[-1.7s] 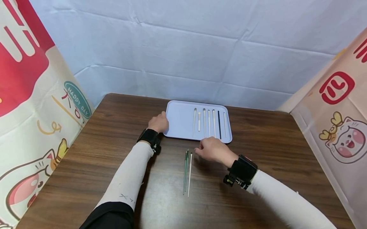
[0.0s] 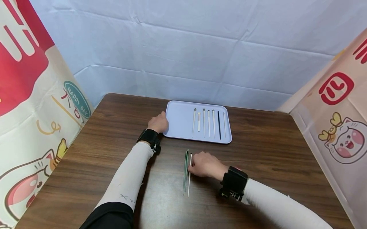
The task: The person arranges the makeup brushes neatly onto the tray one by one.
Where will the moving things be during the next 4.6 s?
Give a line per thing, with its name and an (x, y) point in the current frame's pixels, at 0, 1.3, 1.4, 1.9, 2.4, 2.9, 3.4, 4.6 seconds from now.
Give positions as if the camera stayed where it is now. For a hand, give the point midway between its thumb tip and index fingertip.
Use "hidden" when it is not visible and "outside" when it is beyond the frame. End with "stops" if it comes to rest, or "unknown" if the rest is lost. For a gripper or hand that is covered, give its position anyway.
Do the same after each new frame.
thin white makeup brush: (190, 174) (194, 170) (194, 169) (194, 163) (193, 157) (190, 149) (189, 141) (186, 127)
right hand: (198, 168) (199, 166) (199, 164) (200, 158) (198, 153) (196, 146) (195, 137) (192, 122)

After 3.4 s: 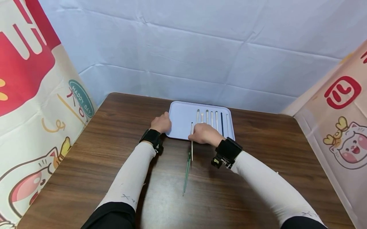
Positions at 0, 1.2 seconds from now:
thin white makeup brush: (192, 142) (189, 128)
right hand: (198, 138) (195, 123)

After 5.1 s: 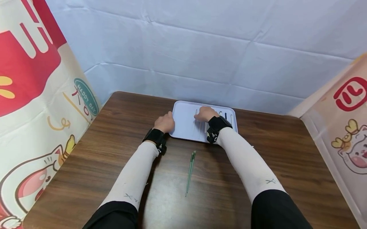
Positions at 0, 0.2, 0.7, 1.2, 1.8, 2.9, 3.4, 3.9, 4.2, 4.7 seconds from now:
right hand: (203, 118) (205, 117) (211, 119) (213, 126) (212, 139) (205, 158) (204, 162) (201, 164) stops

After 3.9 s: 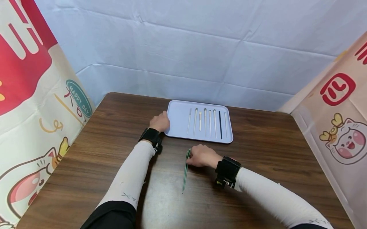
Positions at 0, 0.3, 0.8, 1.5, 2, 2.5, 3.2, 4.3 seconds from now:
green makeup brush: (187, 169) (188, 170) (190, 168) (192, 164) (192, 159) (191, 155) (189, 146) (186, 132)
right hand: (196, 162) (196, 161) (195, 161) (197, 157) (196, 151) (195, 145) (193, 137) (191, 125)

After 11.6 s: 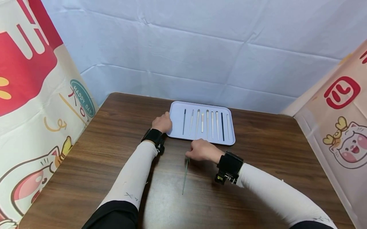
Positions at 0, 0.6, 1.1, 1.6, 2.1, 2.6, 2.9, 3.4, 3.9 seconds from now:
green makeup brush: (185, 173) (185, 173) (186, 173) (187, 174) (187, 172) (187, 170) (187, 166) (185, 160) (185, 153)
right hand: (195, 155) (194, 162) (194, 165) (193, 166) (192, 165) (192, 161) (191, 158) (190, 150) (189, 143)

